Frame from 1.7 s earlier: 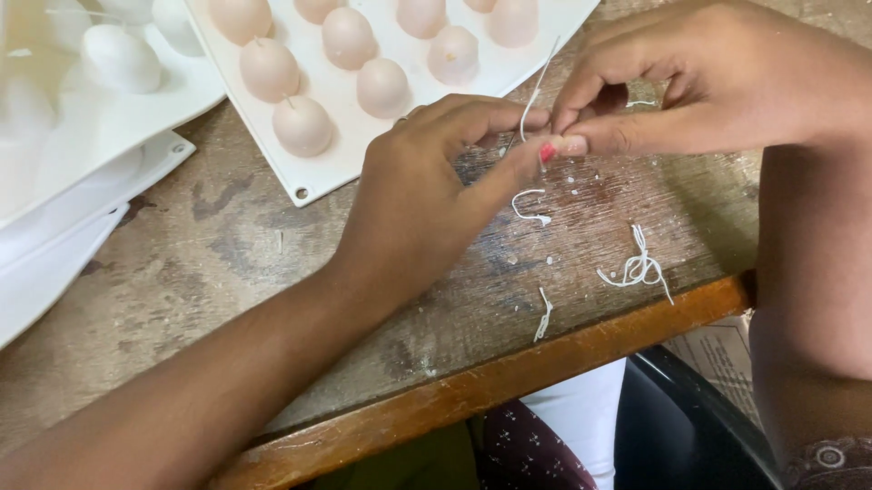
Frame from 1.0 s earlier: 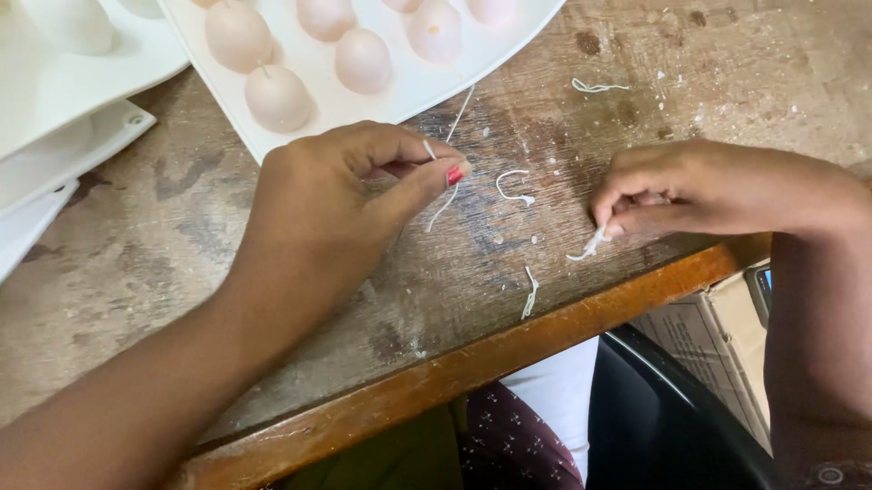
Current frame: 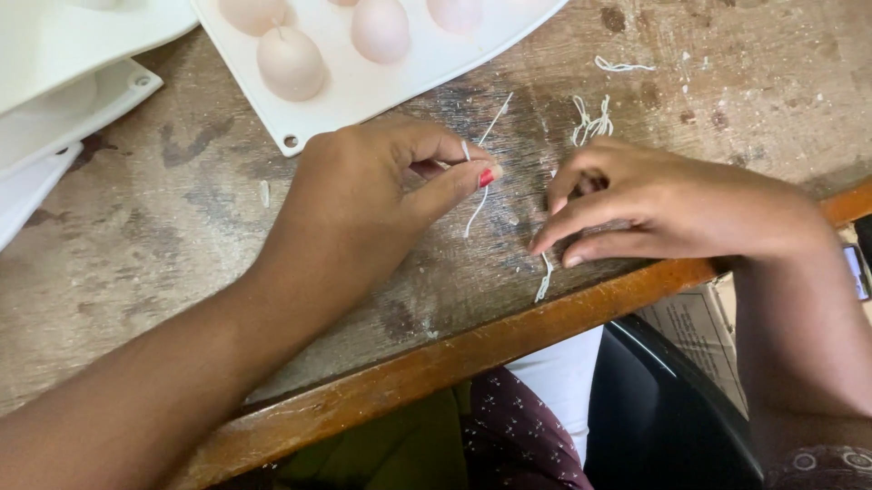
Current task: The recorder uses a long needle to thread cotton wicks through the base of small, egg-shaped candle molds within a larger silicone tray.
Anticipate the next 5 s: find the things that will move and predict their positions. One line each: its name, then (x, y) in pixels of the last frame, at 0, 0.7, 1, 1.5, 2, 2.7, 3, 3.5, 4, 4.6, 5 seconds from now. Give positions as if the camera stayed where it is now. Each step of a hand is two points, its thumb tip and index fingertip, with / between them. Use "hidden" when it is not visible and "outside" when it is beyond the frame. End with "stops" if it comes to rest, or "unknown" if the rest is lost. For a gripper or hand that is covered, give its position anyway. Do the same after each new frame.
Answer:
long metal needle: (486, 133) (493, 126) (489, 109) outside (384, 12) outside outside outside outside outside outside
white cotton wick: (482, 197) (488, 194) (486, 176) (440, 110) (438, 109) (464, 71) (452, 85) (459, 103) (447, 100) (455, 105) (454, 108)
short folded white wick: (545, 278) (617, 82) (617, 82) (617, 82) (617, 82) hidden hidden hidden hidden hidden hidden
left hand: (480, 180)/(475, 182) (485, 181)/(470, 185) (479, 166)/(474, 166) (388, 46)/(400, 37) (389, 52)/(387, 52) (383, 29)/(407, 16) (411, 68)/(431, 14) (411, 69)/(415, 51) (424, 72)/(433, 20) (413, 63)/(424, 22) (401, 60)/(422, 49)
right hand: (571, 267)/(539, 244) (627, 74)/(626, 44) (634, 29)/outside (441, 78)/outside (442, 86)/(414, 56) (467, 48)/(457, 50) (468, 55)/(454, 56) (467, 62)/(453, 75) (468, 53)/(449, 60) (464, 67)/(455, 72) (464, 74)/(465, 80)

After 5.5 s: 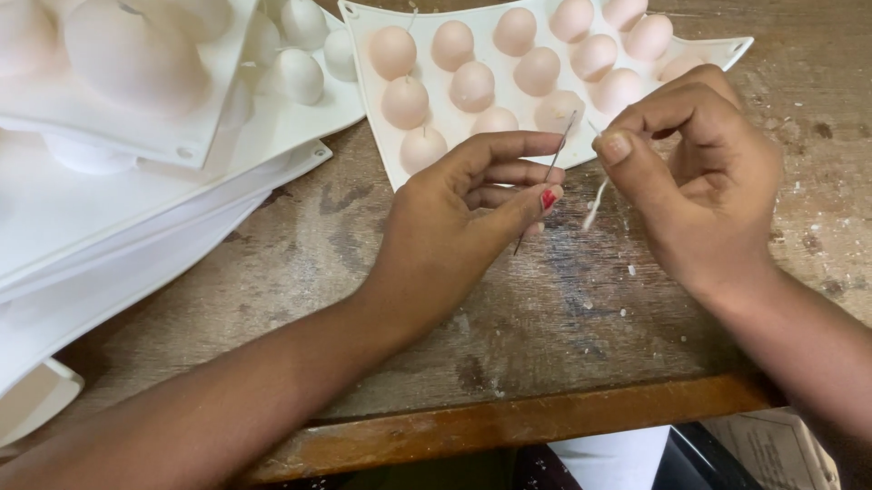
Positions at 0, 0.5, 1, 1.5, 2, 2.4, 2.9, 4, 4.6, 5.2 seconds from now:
long metal needle: (546, 180) (548, 183) (549, 184) (550, 186) (531, 143) (538, 160) (522, 153) (524, 146) (541, 187) (545, 187)
white cotton wick: (601, 188) (587, 175) (592, 195) (595, 195) (570, 184) (563, 200) (546, 177) (582, 198) (593, 205) (598, 218)
left hand: (546, 198)/(553, 145) (546, 190)/(553, 171) (546, 193)/(555, 174) (547, 195)/(552, 178) (526, 172)/(548, 130) (549, 173)/(568, 155) (532, 177)/(527, 174) (516, 170)/(519, 173) (552, 192)/(552, 159) (549, 192)/(558, 163)
right hand: (615, 135)/(628, 148) (611, 142)/(628, 159) (609, 141)/(623, 156) (610, 142)/(627, 160) (592, 162)/(599, 166) (576, 171)/(584, 173) (561, 184)/(568, 187) (595, 163)/(604, 169) (614, 145)/(628, 151) (601, 148)/(618, 154)

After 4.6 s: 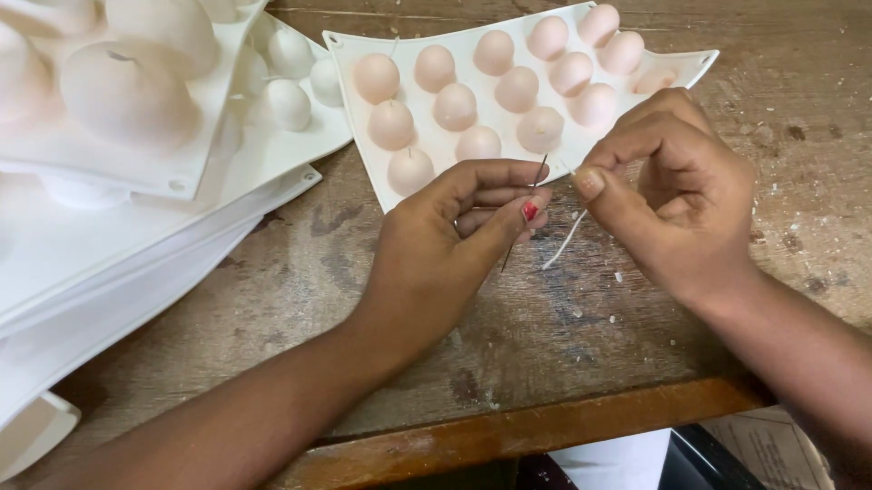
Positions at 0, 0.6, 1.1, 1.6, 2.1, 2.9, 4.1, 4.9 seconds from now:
long metal needle: (525, 211) (528, 211) (530, 211) (531, 210) (550, 215) (591, 170) (551, 81) (517, 144)
silicone tray with pink egg molds: (507, 98) (507, 98) (507, 98) (507, 98) (507, 98) (507, 98) (523, 136) (517, 133)
white cotton wick: (575, 226) (581, 237) (567, 219) (565, 202) (570, 192) (611, 164) (596, 144) hidden
left hand: (534, 216)/(534, 184) (532, 217)/(540, 188) (536, 218)/(543, 189) (533, 217)/(540, 191) (544, 236)/(553, 205) (447, 87)/(464, 78) (447, 80)/(429, 67) (437, 65)/(426, 55)
right hand: (592, 169)/(605, 174) (580, 171)/(596, 176) (580, 175)/(592, 178) (580, 166)/(584, 166) (585, 164)/(587, 171) (616, 181)/(632, 165) (568, 100)/(555, 97) (539, 157)/(535, 154)

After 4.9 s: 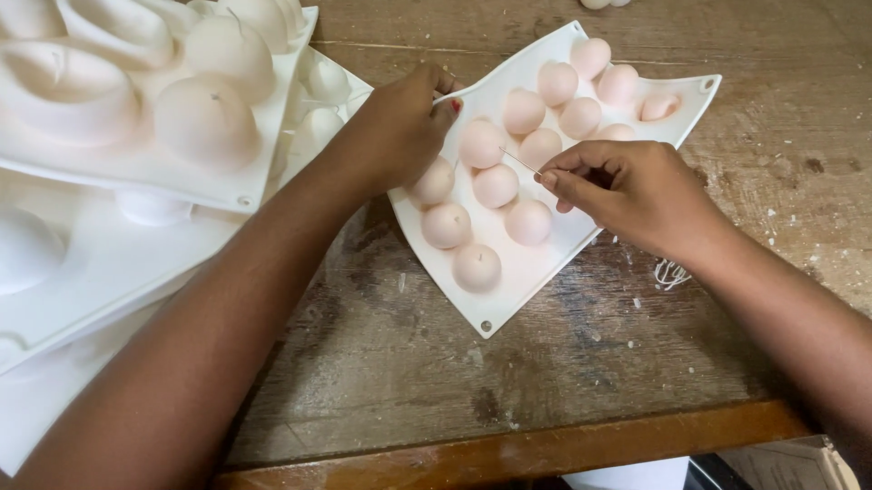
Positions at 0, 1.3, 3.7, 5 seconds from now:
long metal needle: (531, 171) (516, 190) hidden (584, 231)
silicone tray with pink egg molds: (531, 161) (558, 173) (556, 174) (536, 179)
white cotton wick: hidden (573, 194) hidden (459, 149)
left hand: (456, 101)/(447, 92) (517, 167)/(503, 135) (501, 144)/(507, 131) (592, 213)/(610, 186)
right hand: (553, 184)/(549, 181) (528, 205)/(537, 209) unknown

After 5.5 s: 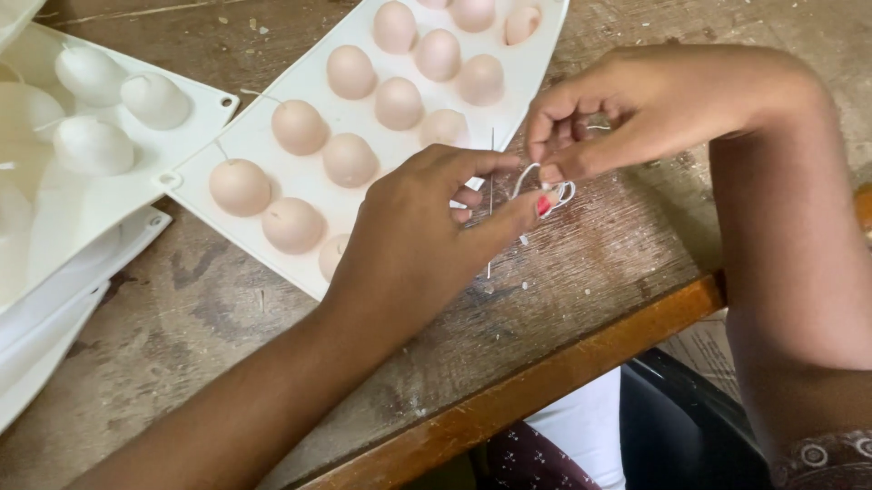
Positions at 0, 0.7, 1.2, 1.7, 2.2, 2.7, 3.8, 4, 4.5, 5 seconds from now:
long metal needle: (490, 204) (394, 224) (379, 216) (371, 194) (326, 168) (364, 165) (361, 191) (355, 198) (357, 171) (352, 162)
tangled bunch of white wicks: (556, 195) hidden hidden hidden hidden (598, 171) stops
white cotton wick: (526, 174) (470, 190) (412, 206) (401, 183) (357, 143) (378, 162) (418, 204) (418, 204) (374, 156) (401, 128)
left hand: (527, 199)/(512, 164) (434, 215)/(401, 201) (402, 220)/(385, 195) (391, 186)/(367, 172) (345, 151)/(326, 137) (365, 161)/(351, 133) (358, 174)/(349, 148) (364, 171)/(344, 148) (351, 166)/(340, 137) (339, 151)/(342, 139)
right hand: (567, 178)/(539, 161) (448, 207)/(398, 151) (427, 209)/(402, 178) (416, 195)/(407, 187) (385, 150)/(374, 156) (391, 169)/(388, 180) (399, 172)/(390, 186) (404, 176)/(395, 186) (396, 166)/(393, 175) (413, 122)/(424, 127)

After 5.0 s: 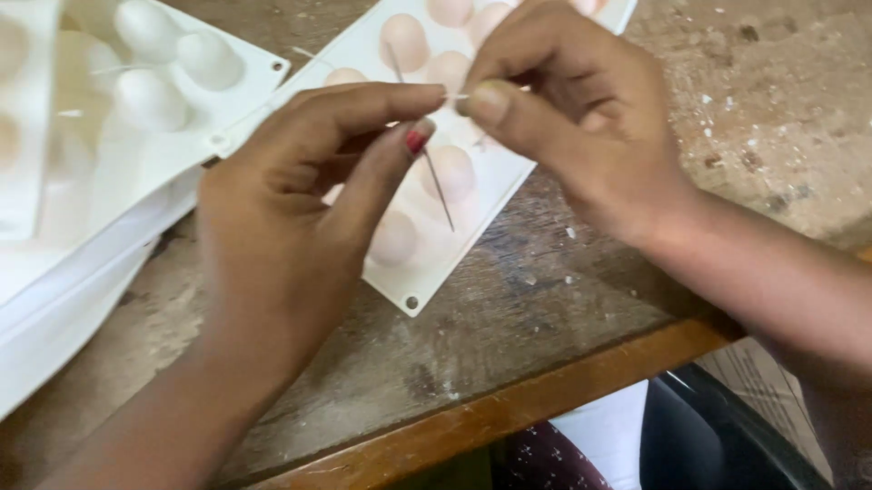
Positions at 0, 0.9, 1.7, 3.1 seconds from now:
long metal needle: (421, 139) (427, 169) (432, 174) (440, 152)
white cotton wick: (470, 109) (483, 115) (477, 113) (453, 129)
left hand: (411, 127)/(414, 116) (431, 168)/(431, 125) (438, 168)/(440, 135) (437, 170)/(441, 147)
right hand: (484, 103)/(491, 110) (501, 113)/(519, 119) (501, 102)/(521, 113) (500, 84)/(488, 53)

